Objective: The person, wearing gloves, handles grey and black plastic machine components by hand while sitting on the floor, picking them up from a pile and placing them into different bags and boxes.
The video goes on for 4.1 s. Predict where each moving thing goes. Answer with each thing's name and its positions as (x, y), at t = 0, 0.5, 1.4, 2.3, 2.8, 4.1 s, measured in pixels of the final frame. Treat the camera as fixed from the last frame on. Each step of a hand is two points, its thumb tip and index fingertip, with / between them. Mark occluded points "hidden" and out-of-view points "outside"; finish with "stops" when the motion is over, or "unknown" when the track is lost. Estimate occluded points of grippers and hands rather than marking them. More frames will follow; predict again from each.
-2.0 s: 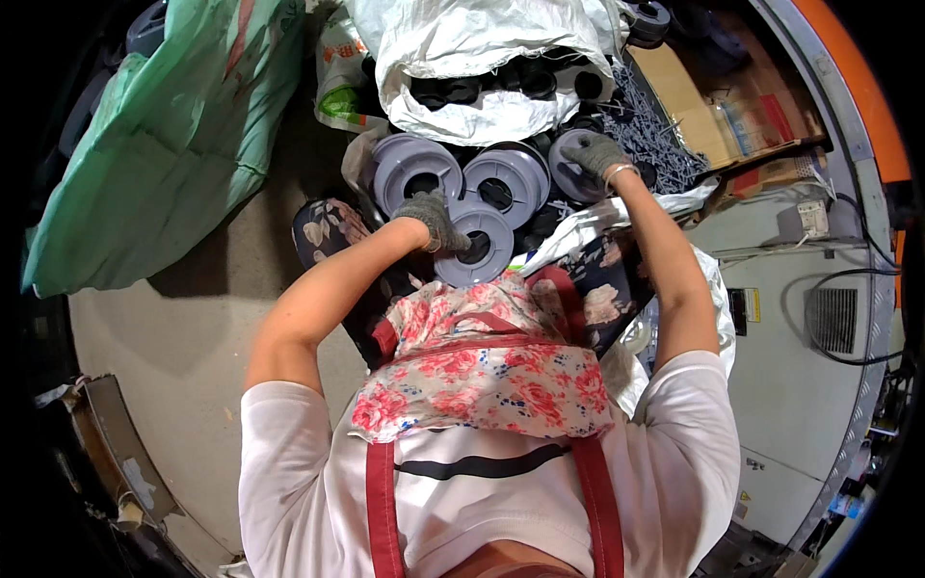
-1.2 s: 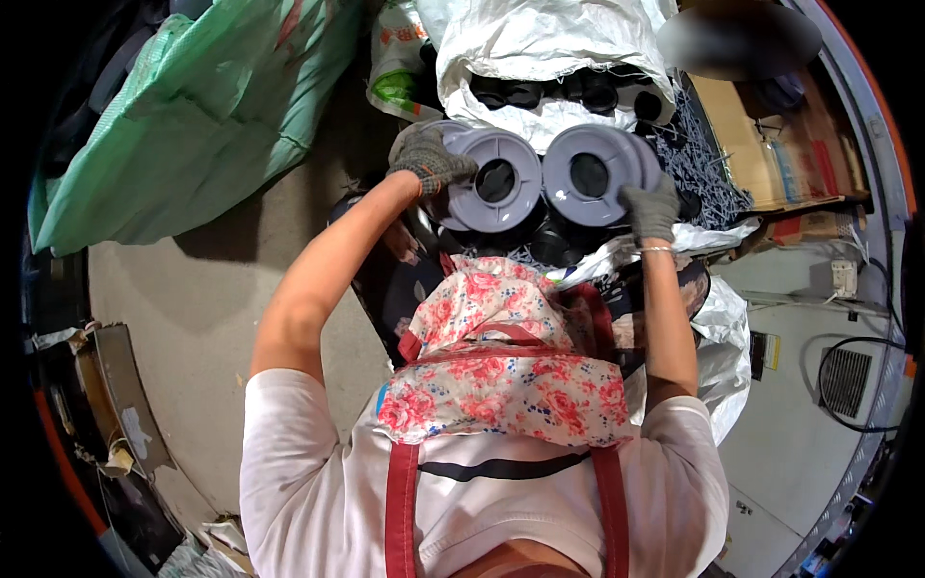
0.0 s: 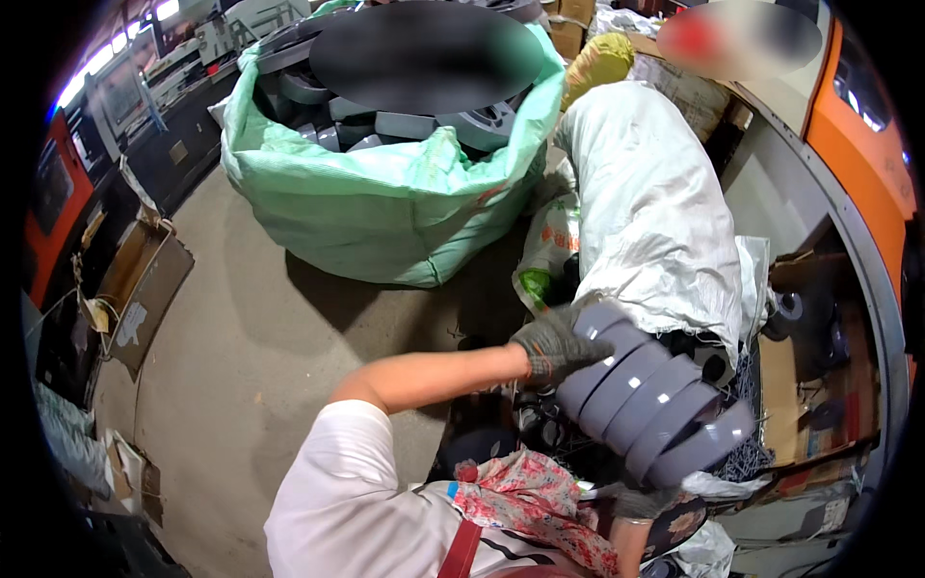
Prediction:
grey plastic wheel: hidden hidden (690, 407) (386, 36) hidden hidden
left hand: (602, 352)/(583, 317) (384, 187)/(391, 121) (518, 296)/(534, 262) (486, 138)/(451, 72) (583, 436)/(624, 402) (529, 356)/(552, 348)
right hand: (682, 459)/(675, 432) (548, 101)/(559, 94) (675, 423)/(699, 403) (595, 435)/(599, 419) (589, 463)/(595, 455) (659, 429)/(668, 421)

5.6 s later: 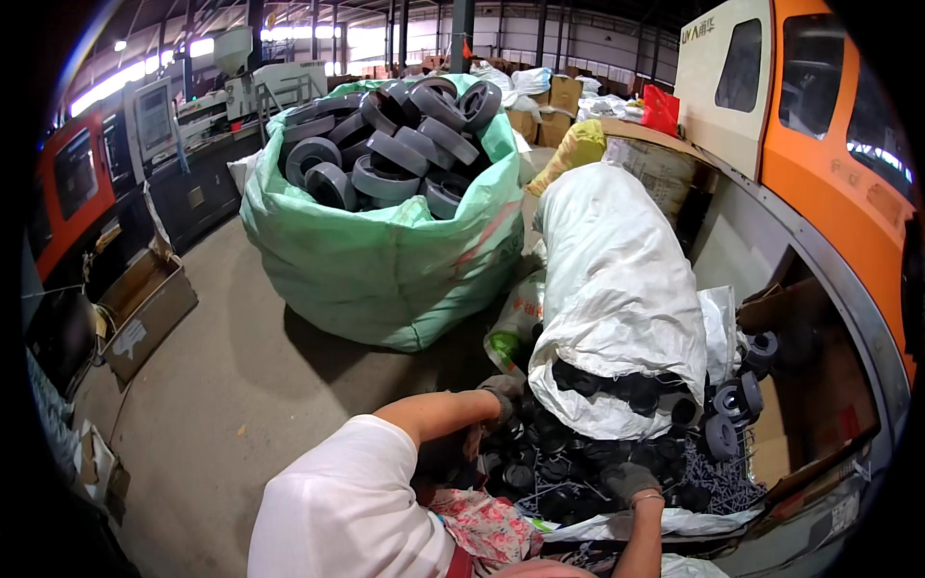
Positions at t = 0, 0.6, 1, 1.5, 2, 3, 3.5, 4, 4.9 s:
left hand: (510, 417)/(521, 404) (496, 424)/(513, 403) (504, 410)/(513, 402) (497, 423)/(514, 405) (495, 414)/(507, 404) (516, 548)/(594, 547) (521, 414)/(525, 400) (510, 420)/(517, 403) (504, 419)/(517, 398)

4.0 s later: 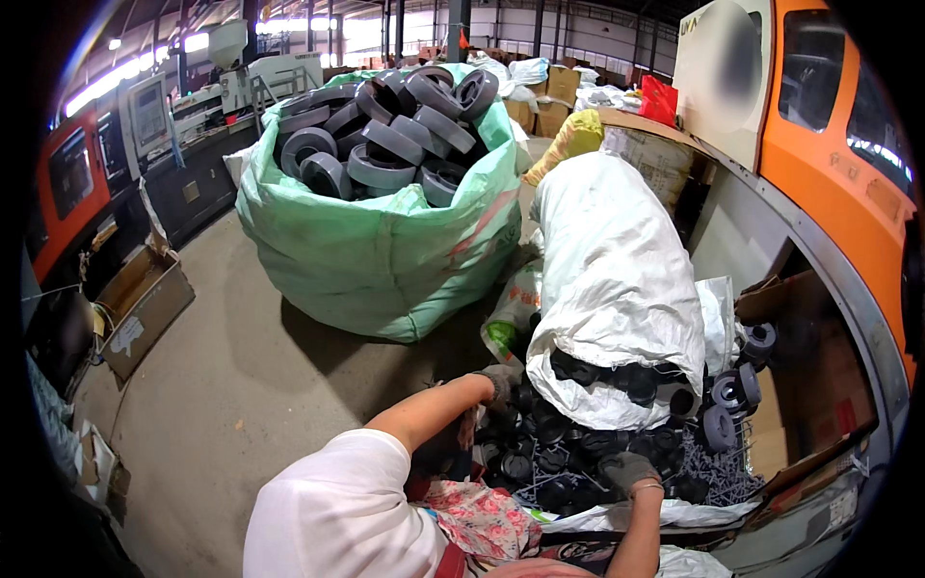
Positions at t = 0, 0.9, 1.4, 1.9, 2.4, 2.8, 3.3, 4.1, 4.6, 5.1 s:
left hand: (507, 410)/(514, 393) (502, 409)/(514, 387) (503, 412)/(514, 391) (504, 410)/(515, 392) (502, 409)/(514, 390) (502, 410)/(515, 391) (503, 412)/(518, 389) (577, 428)/(588, 440) (587, 475)/(599, 472) outside/(486, 564)
right hand: (605, 468)/(612, 462) (607, 469)/(614, 462) (607, 470)/(615, 462) (605, 472)/(612, 462) (605, 472)/(613, 462) (605, 471)/(615, 462) (605, 471)/(615, 462) (589, 443)/(592, 425) (605, 438)/(601, 442) (650, 434)/(651, 430)

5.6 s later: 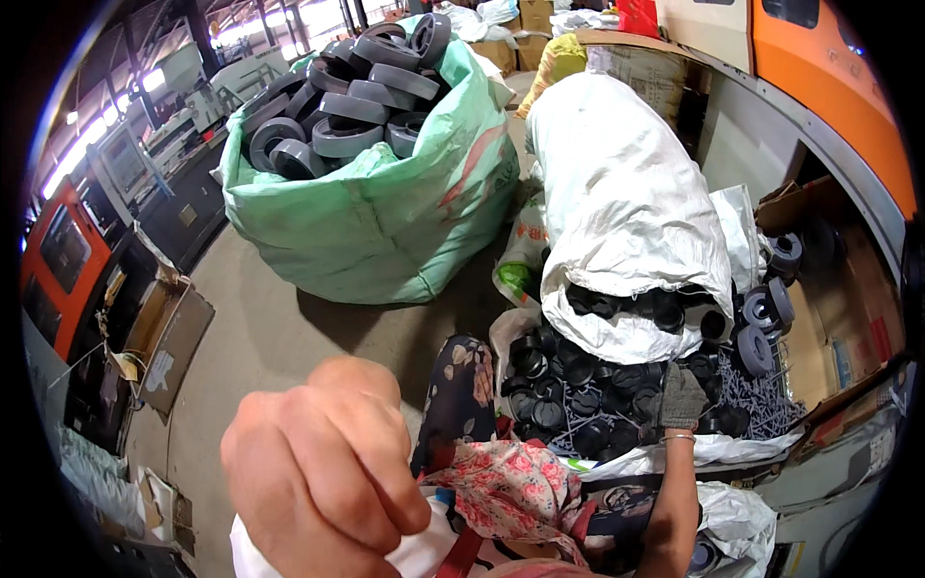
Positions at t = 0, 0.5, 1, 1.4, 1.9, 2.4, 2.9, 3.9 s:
left hand: outside (372, 392)/(371, 373) (434, 196)/(449, 176) (439, 210)/(456, 181) (353, 517)/(398, 507) outside outside outside
right hand: (671, 377)/(671, 370) (659, 381)/(667, 366) (660, 378)/(669, 374) (660, 382)/(665, 373) (680, 375)/(684, 390) (650, 373)/(657, 386) (645, 374)/(651, 384) (655, 374)/(662, 384)

